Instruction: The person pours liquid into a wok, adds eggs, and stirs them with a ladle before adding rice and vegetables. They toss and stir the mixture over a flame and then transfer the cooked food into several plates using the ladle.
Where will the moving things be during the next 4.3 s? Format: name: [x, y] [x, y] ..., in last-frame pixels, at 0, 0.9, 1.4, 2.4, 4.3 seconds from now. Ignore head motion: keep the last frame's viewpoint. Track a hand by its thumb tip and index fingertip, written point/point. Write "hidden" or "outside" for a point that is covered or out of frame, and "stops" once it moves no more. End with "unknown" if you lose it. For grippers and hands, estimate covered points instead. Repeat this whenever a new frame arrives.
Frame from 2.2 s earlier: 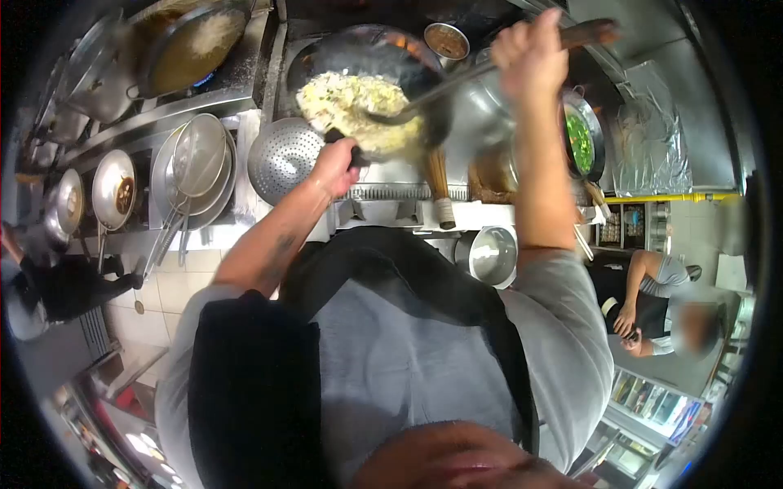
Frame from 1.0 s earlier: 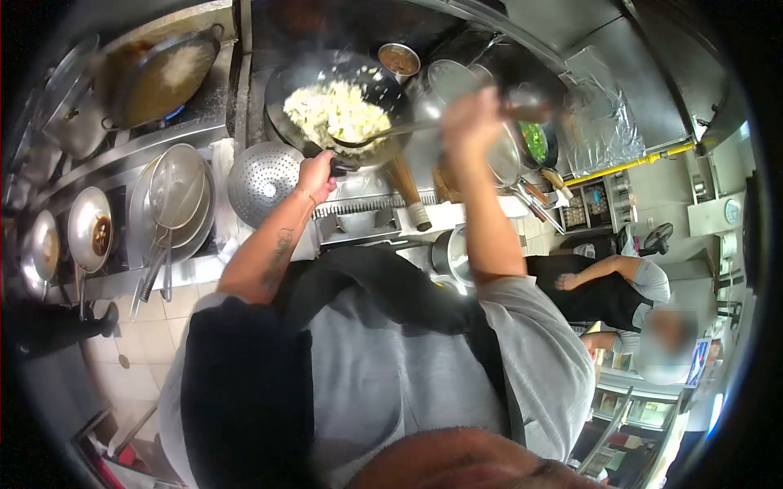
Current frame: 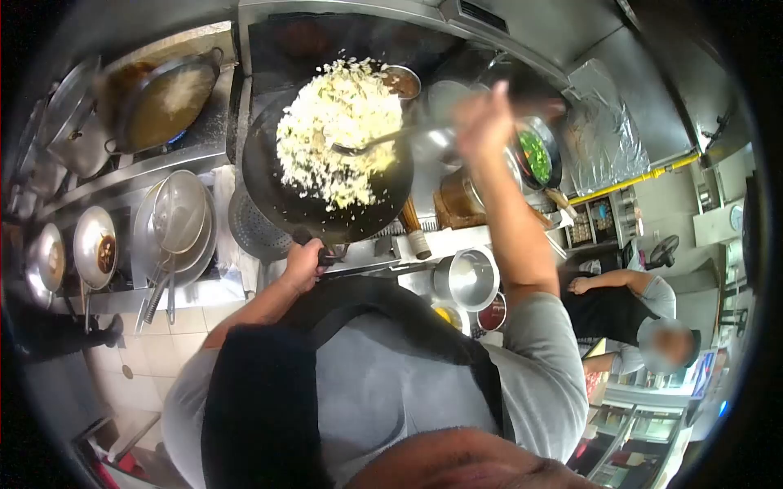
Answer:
black wok with fried rice: [328, 164] [340, 125] [344, 124] [344, 124] [327, 166]
long metal ladle with wooden handle: [428, 130] [416, 95] [372, 86] [382, 91] [411, 119]
black cloth: [313, 246] [327, 200] [262, 261] [238, 268] [314, 243]
left hand: [322, 227]/[329, 232] [328, 185]/[333, 199] [266, 248]/[271, 256] [236, 249]/[244, 255] [320, 243]/[325, 239]
right hand: [500, 88]/[489, 115] [461, 52]/[454, 70] [362, 26]/[366, 48] [401, 31]/[396, 38] [483, 68]/[472, 96]

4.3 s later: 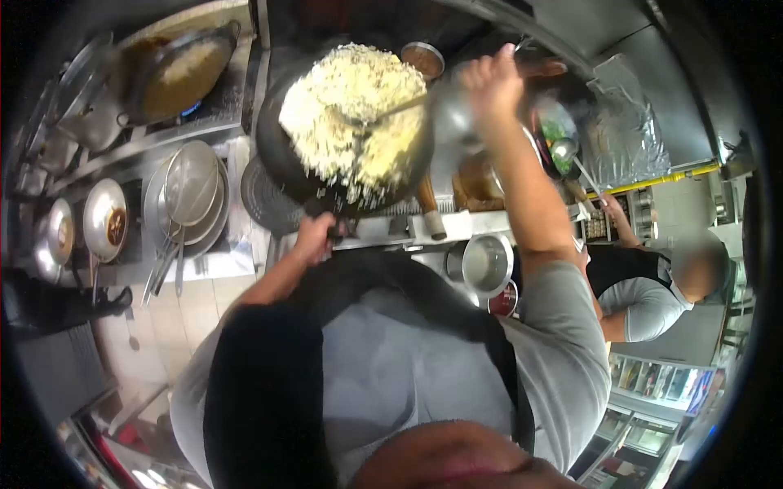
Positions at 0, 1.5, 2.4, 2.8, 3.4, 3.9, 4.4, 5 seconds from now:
black wok with fried rice: [345, 139] [352, 123] [347, 137] [357, 116] [376, 96] stops
long metal ladle with wooden handle: [434, 94] [429, 127] [465, 104] [470, 92] [408, 73] [465, 97] [398, 153] [398, 153]
black cloth: [328, 218] [322, 201] [323, 214] [331, 187] [292, 182] [91, 361] [274, 211] [266, 206]
left hand: [334, 219]/[339, 214] [328, 201]/[332, 203] [335, 199]/[341, 202] [340, 181]/[344, 187] [282, 167]/[312, 168] [135, 417]/[103, 366] [274, 209]/[291, 202] [261, 196]/[280, 198]
right hand: [511, 47]/[499, 75] [490, 100]/[480, 116] [528, 59]/[519, 88] [535, 57]/[528, 84] [429, 26]/[430, 39] [439, 75]/[441, 92] [425, 182]/[408, 161] [611, 287]/[598, 326]

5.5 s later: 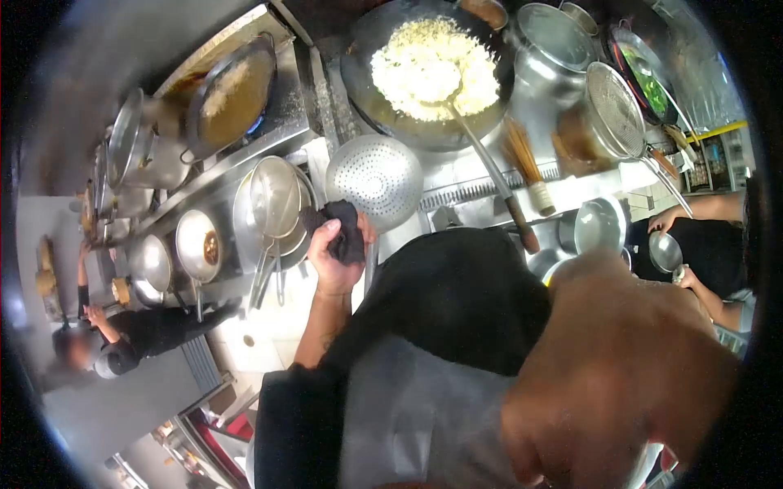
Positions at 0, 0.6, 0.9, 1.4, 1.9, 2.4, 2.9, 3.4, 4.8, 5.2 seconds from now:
black wok with fried rice: [427, 72] [427, 72] [415, 67] [411, 102] [422, 90] [420, 118] [412, 91] [414, 78] [420, 135] [423, 132]
long metal ladle with wooden handle: [481, 152] [488, 152] [493, 103] [482, 1] [508, 97] [521, 69] [480, 147] [511, 91] [514, 158] [516, 164]
black cloth: [339, 230] [371, 212] [405, 145] [419, 159] [416, 158] [417, 208] [412, 167] [389, 204] [416, 226] [416, 223]
left hand: [330, 223]/[353, 221] [370, 199]/[386, 201] [403, 129]/[417, 144] [423, 147]/[430, 155] [423, 154]/[428, 163] [424, 198]/[431, 202] [422, 161]/[430, 166] [388, 185]/[398, 196] [425, 217]/[433, 223] [424, 211]/[430, 215]

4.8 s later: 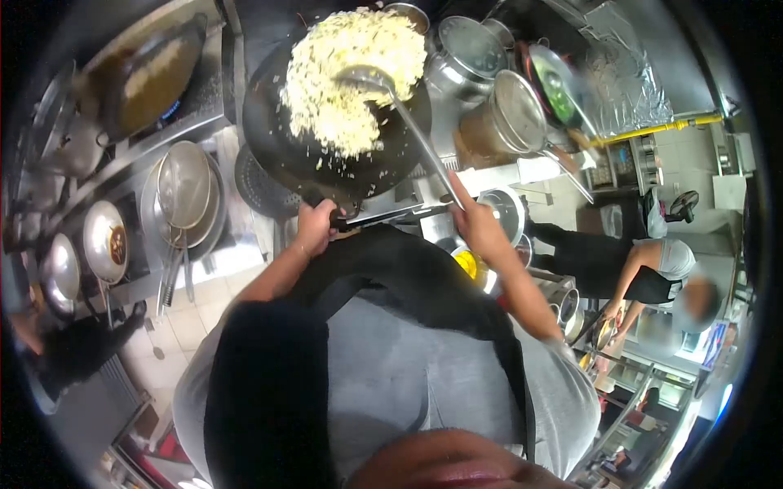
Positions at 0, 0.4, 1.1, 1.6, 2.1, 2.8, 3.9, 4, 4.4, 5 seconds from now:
black wok with fried rice: [338, 119] [341, 115] [350, 70] [351, 69] [351, 69] [351, 69] [347, 86] [354, 80] [348, 89] [338, 89]
long metal ladle with wooden handle: [422, 141] [421, 147] [422, 109] [406, 45] [390, 28] [396, 20] [462, 45] [425, 69] [410, 116] [428, 151]
black cloth: [325, 207] [326, 203] [335, 128] [277, 228] [250, 245] [318, 146] [335, 138] [334, 146] [336, 156] [320, 141]
left hand: [334, 198]/[341, 203] [334, 191]/[339, 195] [340, 121]/[343, 132] [277, 216]/[286, 223] [248, 231]/[256, 235] [316, 124]/[323, 140] [340, 130]/[343, 136] [339, 143]/[342, 150] [338, 151]/[341, 159] [335, 139]/[336, 147]
right hand: [457, 213]/[454, 175] [455, 202]/[453, 168] [483, 148]/[448, 131] outside/[433, 8] outside outside outside/[535, 21] [462, 10]/[453, 38] [452, 101]/[443, 113] [454, 194]/[441, 159]

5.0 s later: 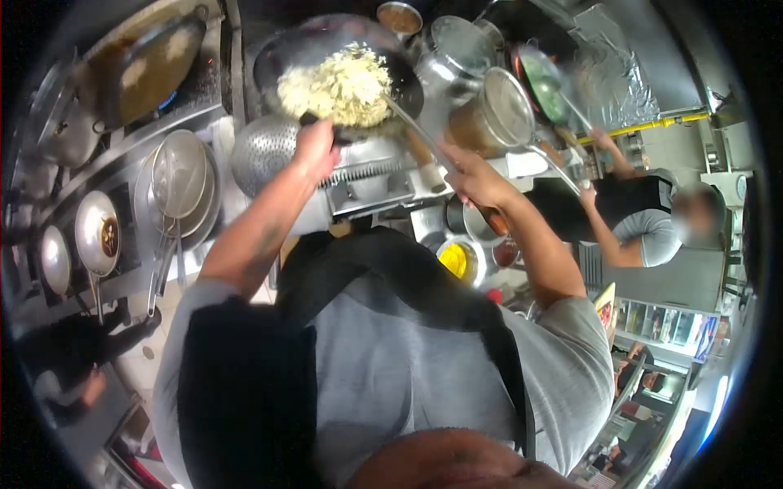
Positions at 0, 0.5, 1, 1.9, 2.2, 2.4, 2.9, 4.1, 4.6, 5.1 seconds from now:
black wok with fried rice: [339, 77] [350, 85] [359, 88] [345, 59] [336, 79] [348, 84] [361, 83] [340, 66] stops
long metal ladle with wooden handle: [423, 137] [417, 142] [435, 121] [388, 109] [432, 109] [416, 143] [422, 126] [398, 83] [385, 64] [368, 68]
black cloth: [319, 127] [329, 135] [336, 177] [332, 115] [329, 128] [330, 129] [334, 154] [342, 120] stops
left hand: [334, 125]/[335, 133] [332, 130]/[336, 135] [342, 173]/[343, 171] [339, 110]/[339, 120] [337, 121]/[340, 129] [335, 124]/[340, 130] [340, 150]/[343, 156] [340, 110]/[341, 121] stops
right hand: [448, 176]/[436, 145] [442, 183]/[433, 149] [464, 166]/[451, 133] [417, 148]/[412, 119] [483, 167]/[467, 130] [453, 176]/[442, 148] [446, 177]/[440, 149] [429, 125]/[423, 97] [402, 100]/[397, 76] [389, 105]/[385, 79]

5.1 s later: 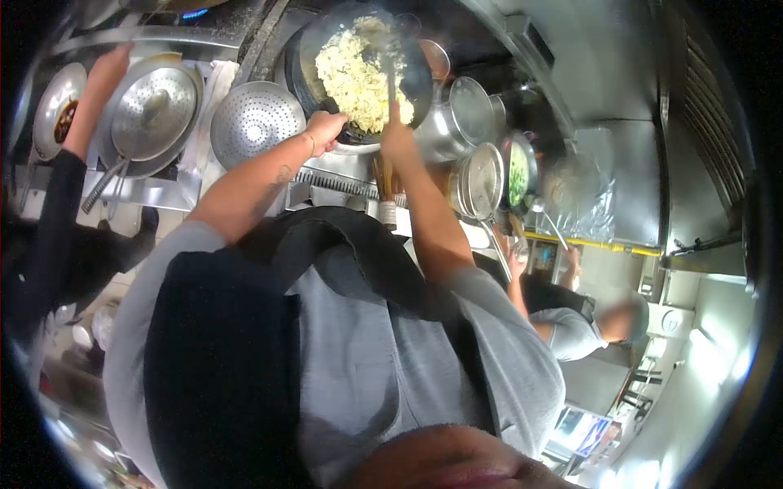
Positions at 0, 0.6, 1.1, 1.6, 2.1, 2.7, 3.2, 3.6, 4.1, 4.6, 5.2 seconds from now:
black wok with fried rice: [365, 73] [363, 69] [360, 74] [362, 100] [355, 117] [378, 79] [370, 72] [368, 71] [373, 94] [356, 113] [373, 92]
long metal ladle with wooden handle: [391, 92] [370, 121] [376, 125] [400, 171] [417, 188] [460, 144] [373, 118] [372, 129] [397, 166] [415, 188] [444, 178]
black cloth: [341, 127] [336, 119] [337, 122] [301, 179] [298, 194] [333, 120] [336, 116] [338, 118] [314, 155] [301, 190] [332, 127]
left hand: [344, 119]/[339, 131] [346, 115]/[341, 128] [346, 118]/[341, 130] [310, 172]/[314, 176] [313, 186]/[316, 186] [342, 117]/[340, 126] [345, 114]/[339, 125] [347, 114]/[342, 124] [325, 152]/[327, 157] [314, 177]/[317, 177] [340, 124]/[338, 136]
right hand: [391, 134]/[399, 109] [377, 156]/[383, 128] [386, 167]/[388, 142] [400, 211]/[412, 183] [421, 234]/[432, 202] [458, 183]/[466, 160] [377, 156]/[386, 131] [379, 177]/[384, 145] [400, 207]/[406, 182] [415, 228]/[425, 198] [438, 227]/[452, 202]

